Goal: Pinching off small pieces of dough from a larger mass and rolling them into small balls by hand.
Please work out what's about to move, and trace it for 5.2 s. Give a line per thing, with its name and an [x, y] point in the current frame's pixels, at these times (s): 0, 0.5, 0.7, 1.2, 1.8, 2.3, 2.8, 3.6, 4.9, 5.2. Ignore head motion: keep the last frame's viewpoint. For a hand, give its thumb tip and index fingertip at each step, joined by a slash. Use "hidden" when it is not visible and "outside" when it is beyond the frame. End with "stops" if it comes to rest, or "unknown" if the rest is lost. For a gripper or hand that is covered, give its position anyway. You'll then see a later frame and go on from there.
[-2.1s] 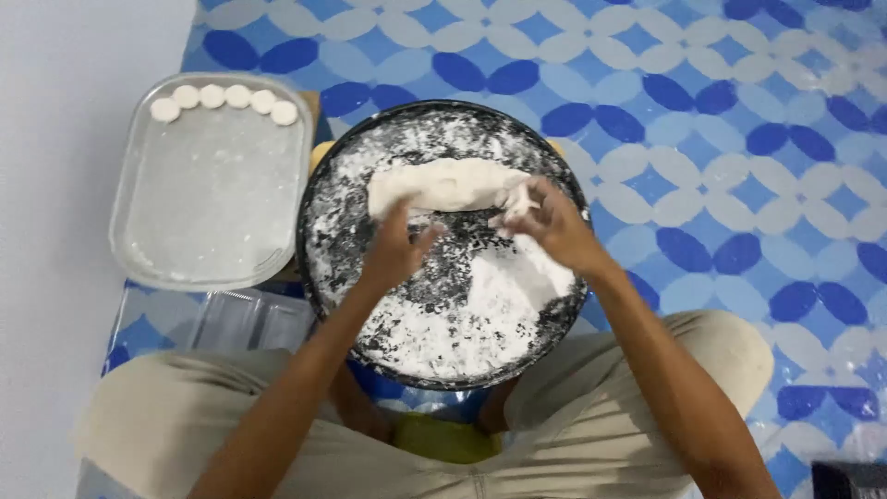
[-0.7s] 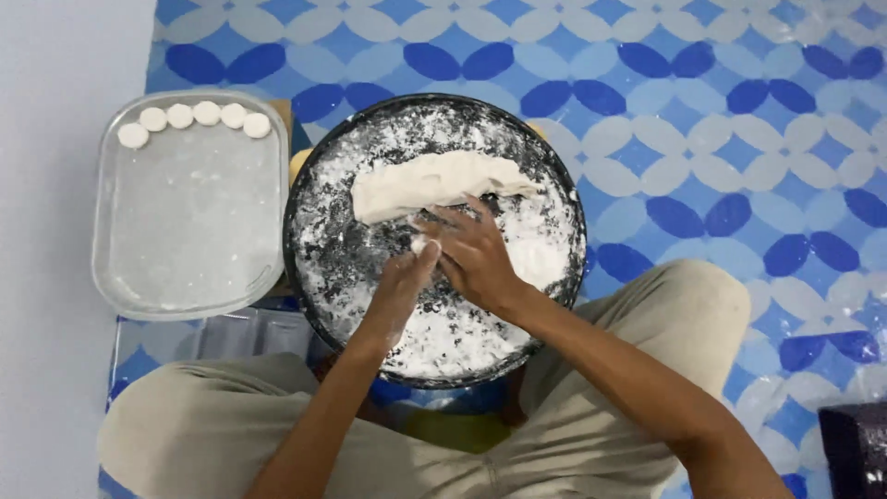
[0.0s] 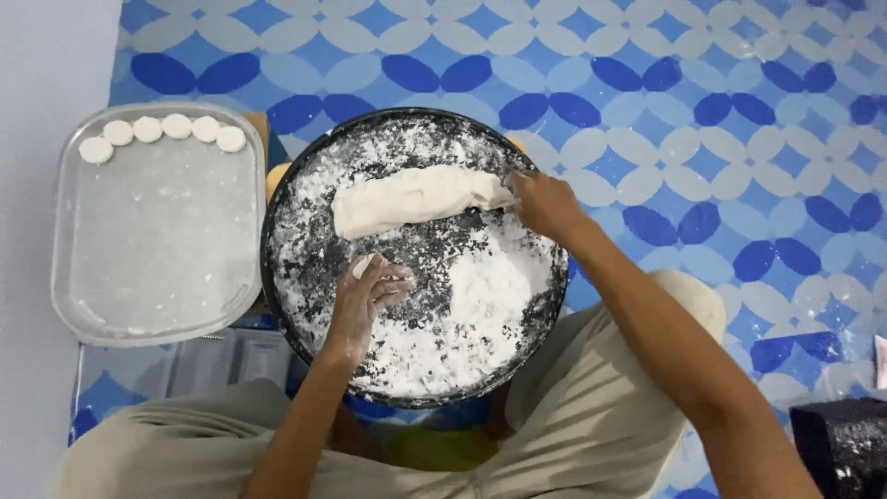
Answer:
small white dough piece: [363, 266] [381, 272] [382, 274] [379, 277] [408, 270] [412, 268] [400, 267] [371, 255] [391, 272] [401, 276]
left hand: [378, 258]/[385, 255] [394, 255]/[408, 262] [399, 261]/[408, 264] [384, 277]/[385, 254] [416, 280]/[403, 249] [409, 273]/[420, 254] [403, 267]/[410, 250] [378, 259]/[386, 247] [411, 267]/[405, 234] [418, 287]/[415, 242]
right hand: [522, 204]/[512, 183] [516, 201]/[503, 190] [511, 209]/[496, 193] [523, 208]/[508, 196] [432, 274]/[411, 254] [423, 276]/[418, 272] [405, 271]/[403, 265] [398, 262]/[373, 240] [408, 288]/[380, 263] [396, 290]/[399, 272]

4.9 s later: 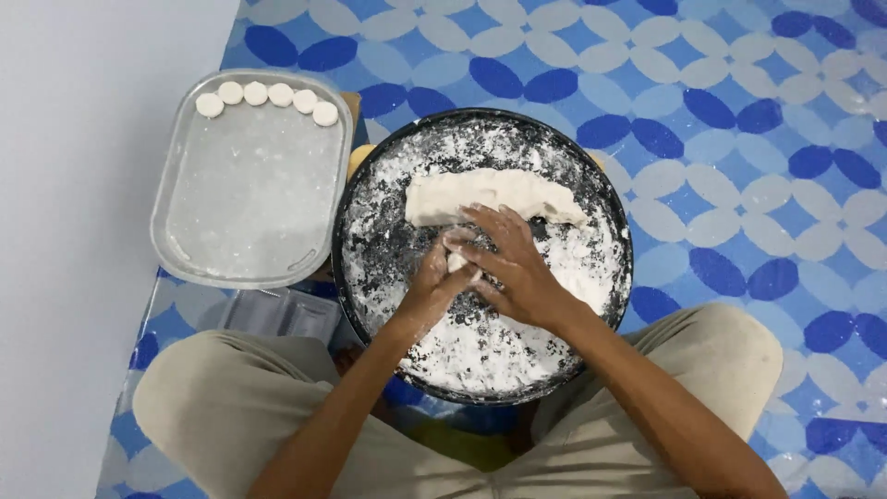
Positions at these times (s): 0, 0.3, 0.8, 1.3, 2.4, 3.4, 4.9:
small white dough piece: [457, 262] [467, 268] [435, 257] [456, 242] [479, 252] [465, 252] [473, 266]
left hand: [478, 261]/[477, 229] [484, 282]/[485, 238] [413, 205]/[445, 226] [427, 220]/[446, 216] [473, 242]/[491, 246] [472, 245]/[485, 259] [473, 254]/[453, 228]
right hand: [469, 281]/[450, 252] [459, 281]/[466, 264] [445, 285]/[441, 237] [458, 279]/[457, 224] [472, 261]/[467, 233] [471, 250]/[462, 243] [468, 266]/[464, 253]

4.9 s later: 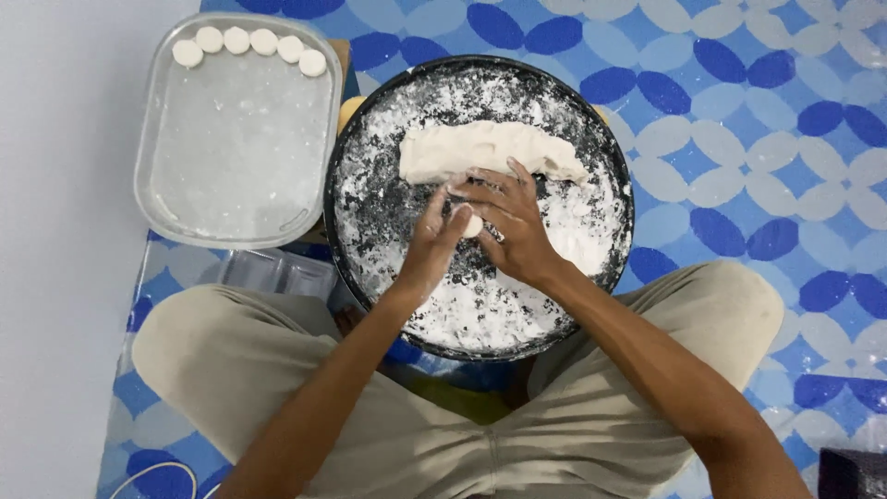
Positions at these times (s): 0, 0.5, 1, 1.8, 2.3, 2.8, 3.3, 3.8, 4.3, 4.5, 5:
small white dough piece: [470, 223] [470, 209] [468, 210] [461, 204] [474, 212] [482, 215] [474, 222] [469, 216] [445, 226] [451, 218] [461, 222]
left hand: [470, 209]/[450, 185] [484, 219]/[463, 194] [464, 208]/[469, 233] [467, 214]/[474, 224] [481, 214]/[493, 217] [473, 215]/[489, 217] [468, 220]/[486, 228] [467, 216]/[479, 227] [465, 236]/[462, 232] [447, 218]/[463, 223] [489, 224]/[485, 227]
right hand: [464, 222]/[460, 210] [475, 208]/[459, 191] [472, 229]/[461, 182] [460, 227]/[454, 181] [466, 227]/[470, 197] [476, 214]/[476, 214] [470, 241]/[448, 198] [477, 212]/[479, 212] [471, 229]/[458, 230] [475, 219]/[464, 222] [476, 236]/[474, 193]

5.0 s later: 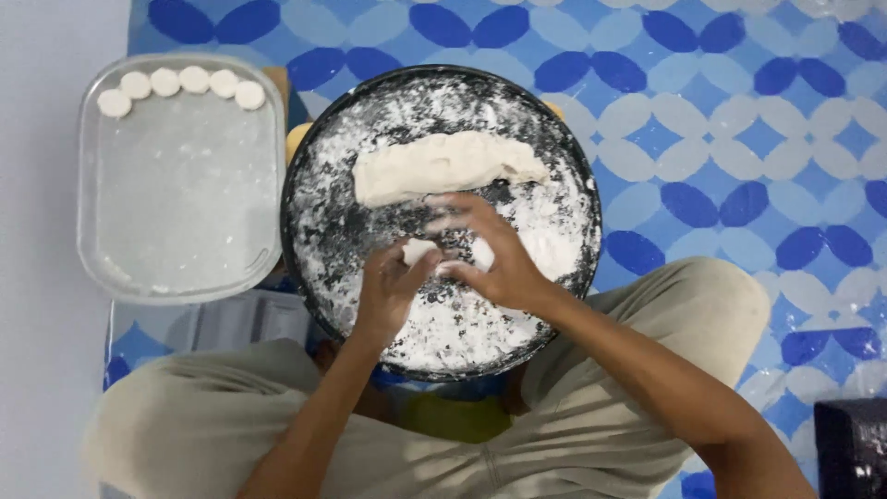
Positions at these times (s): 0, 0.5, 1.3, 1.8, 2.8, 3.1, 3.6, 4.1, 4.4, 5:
small white dough piece: [419, 252] [428, 259] [439, 261] [391, 250] [394, 264] [386, 251] [411, 246] [441, 242] [433, 244] [426, 239]
left hand: [447, 251]/[445, 254] [411, 245]/[449, 249] [465, 269]/[462, 271] [420, 249]/[413, 243] [397, 242]/[405, 234] [400, 254]/[400, 231] [426, 245]/[423, 234] [444, 248]/[461, 245] [424, 243]/[449, 249] [427, 236]/[438, 260]
right hand: [434, 267]/[425, 225] [423, 266]/[416, 247] [421, 264]/[408, 247] [530, 172]/[531, 148] [540, 171]/[535, 169] [545, 175]/[533, 165] [509, 217]/[497, 183] [452, 255]/[439, 229] [444, 255]/[436, 241] [438, 256]/[424, 229]

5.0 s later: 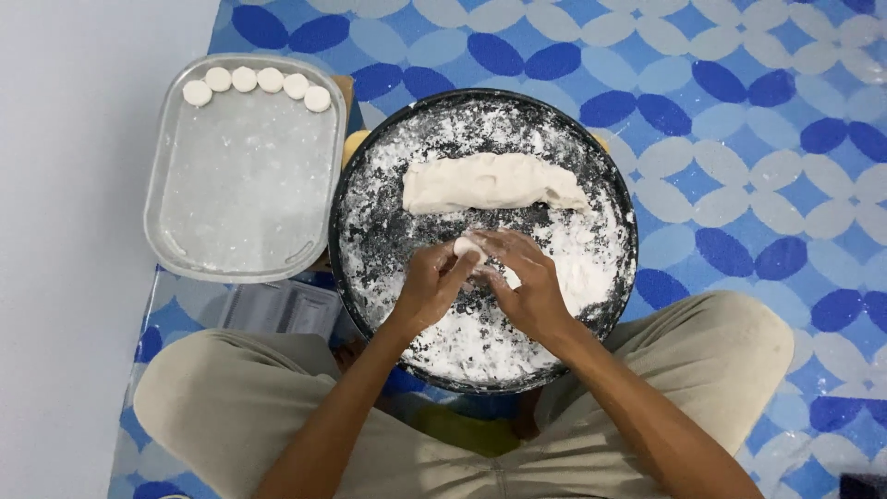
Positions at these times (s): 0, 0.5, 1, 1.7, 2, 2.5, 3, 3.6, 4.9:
small white dough piece: [468, 249] [475, 266] [471, 254] [477, 266] [476, 265] [497, 249] [480, 253] [494, 250] [527, 238]
left hand: [469, 248]/[476, 272] [474, 250]/[463, 297] [466, 254]/[490, 270] [465, 256]/[466, 304] [494, 262]/[477, 298] [476, 255]/[483, 250] [466, 253]/[465, 248] [457, 237]/[465, 239] [444, 193]/[437, 191]
right hand: [479, 266]/[470, 239] [468, 280]/[454, 241] [469, 275]/[471, 219] [457, 277]/[453, 232] [458, 274]/[457, 248] [474, 256]/[480, 230] [484, 260]/[468, 233] [490, 252]/[489, 226] [517, 248]/[522, 216]

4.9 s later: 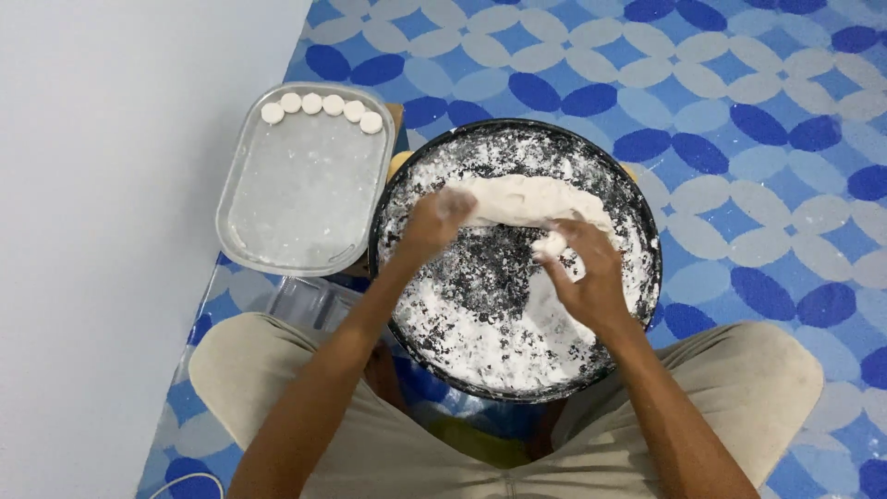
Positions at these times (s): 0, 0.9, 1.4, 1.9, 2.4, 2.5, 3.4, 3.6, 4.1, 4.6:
small white dough piece: [549, 247] [475, 252] [493, 265] [497, 268] [485, 273] [471, 260] [513, 306] [513, 306] [508, 288] [520, 303]
left hand: [476, 205]/[471, 204] [481, 246]/[466, 223] [504, 259]/[471, 207] [487, 252]/[476, 222] [504, 274]/[504, 281] [490, 264]/[489, 274] [513, 305]/[516, 319] [524, 303]/[525, 311] [528, 296]/[523, 313] [523, 303]/[526, 306]
right hand: [539, 255]/[545, 226] [489, 275]/[481, 230] [491, 271]/[481, 245] [483, 275]/[489, 256] [481, 281]/[476, 256] [462, 315]/[486, 235] [482, 320]/[486, 237] [481, 313]/[468, 263] [493, 283]/[488, 239] [495, 311]/[482, 258]

